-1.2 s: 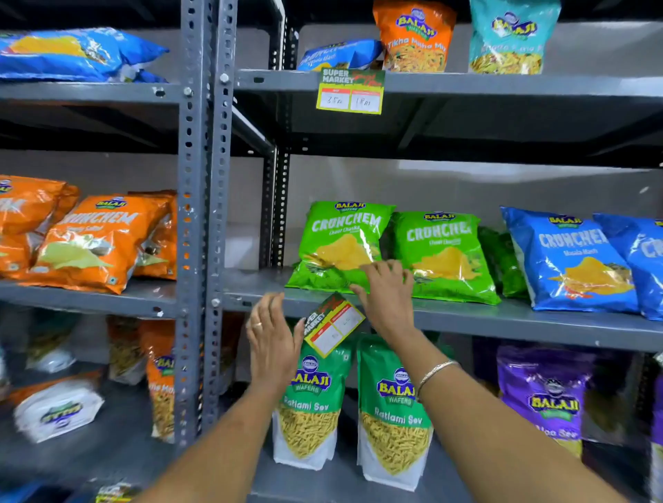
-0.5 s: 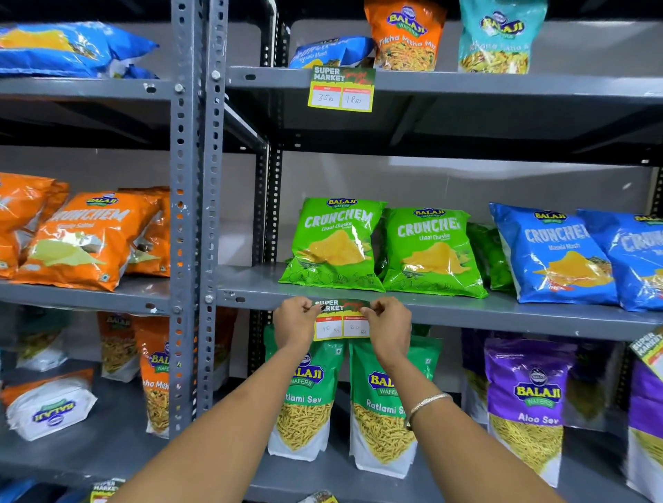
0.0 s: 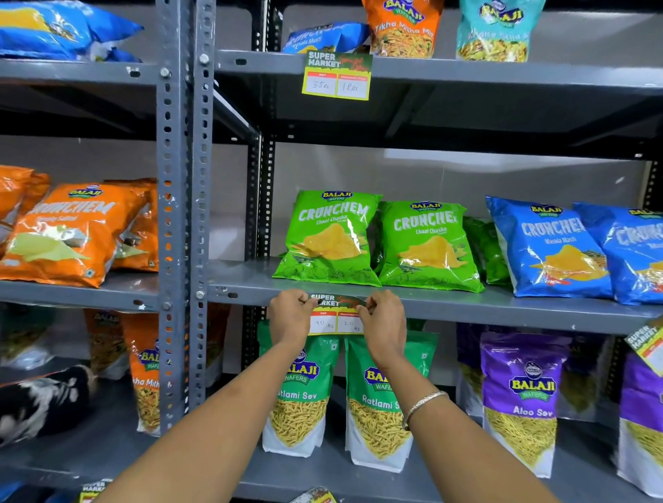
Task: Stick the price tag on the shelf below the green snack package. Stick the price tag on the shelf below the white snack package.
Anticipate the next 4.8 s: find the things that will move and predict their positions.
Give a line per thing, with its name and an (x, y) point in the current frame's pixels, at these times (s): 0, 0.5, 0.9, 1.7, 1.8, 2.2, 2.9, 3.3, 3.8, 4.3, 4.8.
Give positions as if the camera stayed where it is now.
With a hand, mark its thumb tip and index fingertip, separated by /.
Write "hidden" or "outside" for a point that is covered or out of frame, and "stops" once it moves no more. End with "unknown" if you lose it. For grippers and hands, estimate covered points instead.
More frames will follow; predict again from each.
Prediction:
green and yellow price tag: (316, 496) (316, 496) (316, 496) (316, 496) outside (309, 497) outside outside outside hidden hidden
left hand: (314, 298)/(306, 313) (332, 300)/(321, 276) (334, 300)/(322, 284) (289, 472)/(284, 474) outside outside (313, 492)/(311, 465) (308, 495)/(309, 468) outside/(344, 474) outside outside
right hand: (359, 305)/(364, 311) (347, 299)/(357, 283) (346, 298)/(354, 286) (329, 475)/(323, 455) (328, 494)/(320, 480) outside (328, 496)/(326, 458) (334, 495)/(327, 458) outside/(406, 460) outside/(662, 486) outside

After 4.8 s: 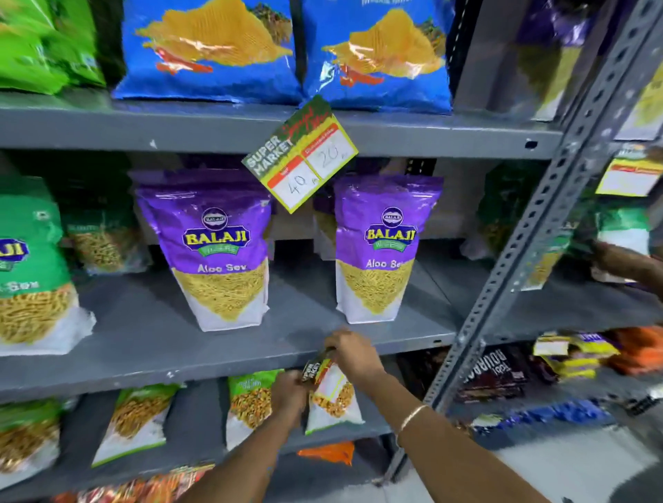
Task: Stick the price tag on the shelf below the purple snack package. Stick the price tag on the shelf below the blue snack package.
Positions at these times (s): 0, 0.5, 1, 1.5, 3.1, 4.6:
green and yellow price tag: (325, 378) (334, 360) (329, 358) (331, 361) hidden hidden
left hand: (314, 374)/(310, 383) (313, 354)/(304, 357) (316, 340)/(319, 334) (313, 340)/(313, 339) (285, 191)/(290, 183) (265, 111)/(231, 84)
right hand: (330, 354)/(328, 354) (366, 344)/(359, 343) (351, 364)/(346, 354) (353, 348)/(350, 350) (312, 130)/(343, 93) (303, 120)/(326, 87)

